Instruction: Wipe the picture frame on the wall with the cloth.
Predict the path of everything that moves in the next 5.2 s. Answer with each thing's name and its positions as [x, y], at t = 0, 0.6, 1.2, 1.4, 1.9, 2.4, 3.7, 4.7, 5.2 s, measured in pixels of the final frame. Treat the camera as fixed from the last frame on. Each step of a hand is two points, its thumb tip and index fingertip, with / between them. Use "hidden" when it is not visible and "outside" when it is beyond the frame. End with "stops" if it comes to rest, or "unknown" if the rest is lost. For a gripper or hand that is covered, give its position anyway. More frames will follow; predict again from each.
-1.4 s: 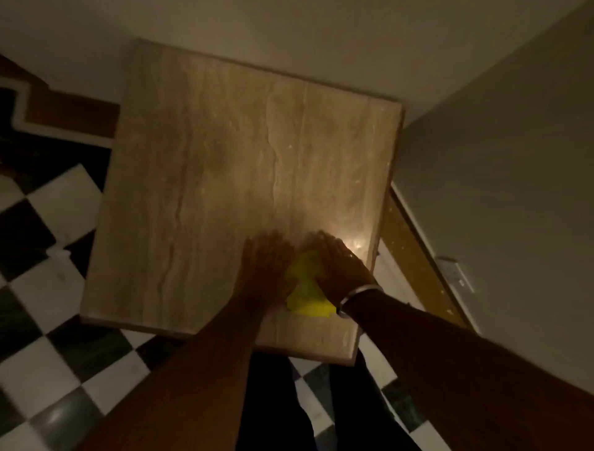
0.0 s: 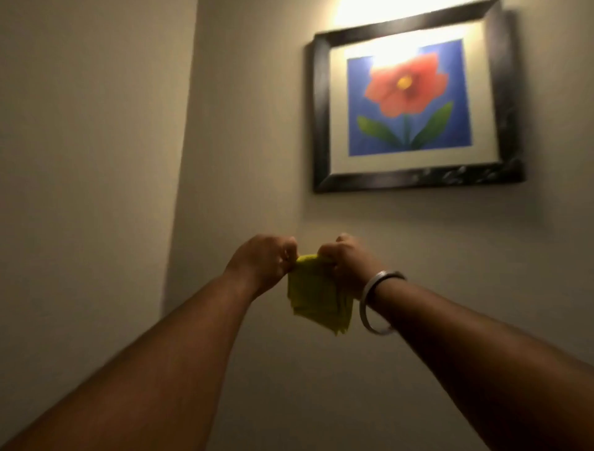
yellow cloth: [320, 292] [412, 185] [409, 177] [488, 176] [495, 178] [480, 167] [485, 153] [481, 96] [437, 151]
left hand: [293, 261]/[294, 261] [392, 163]/[395, 158] [370, 170]/[365, 139] [370, 170]/[367, 139] [373, 171]/[369, 140] [376, 175]/[371, 139] [378, 178]/[373, 146] [377, 178]/[371, 144] [377, 179]/[360, 144]
right hand: [323, 265]/[317, 259] [428, 153]/[423, 145] [398, 187]/[403, 159] [495, 175]/[505, 149] [496, 175]/[507, 150] [460, 160]/[468, 136] [487, 138]/[490, 107] [484, 106]/[489, 78] [431, 161]/[422, 134]

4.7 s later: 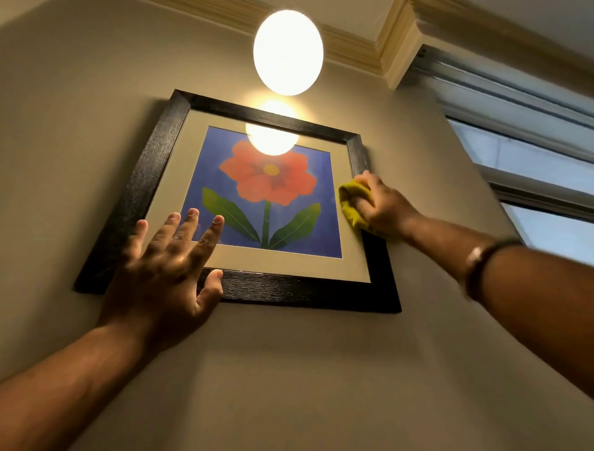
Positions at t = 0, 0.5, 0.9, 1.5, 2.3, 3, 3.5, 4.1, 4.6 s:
yellow cloth: [354, 203] [306, 251] [280, 178] [315, 260] [359, 218] [317, 280] [335, 287] [353, 272] [348, 252]
left hand: [215, 275]/[216, 220] [215, 276]/[198, 216] [215, 275]/[185, 207] [218, 278]/[189, 208] [221, 282]/[209, 214] [165, 273]/[145, 208] [130, 279]/[135, 217] [134, 278]/[135, 220] [126, 277]/[129, 229]
right hand: [357, 212]/[360, 187] [298, 263]/[290, 226] [266, 173]/[274, 160] [310, 286]/[303, 252] [361, 218]/[361, 193] [316, 296]/[320, 262] [330, 283]/[329, 270] [358, 274]/[363, 244] [351, 270]/[356, 232]

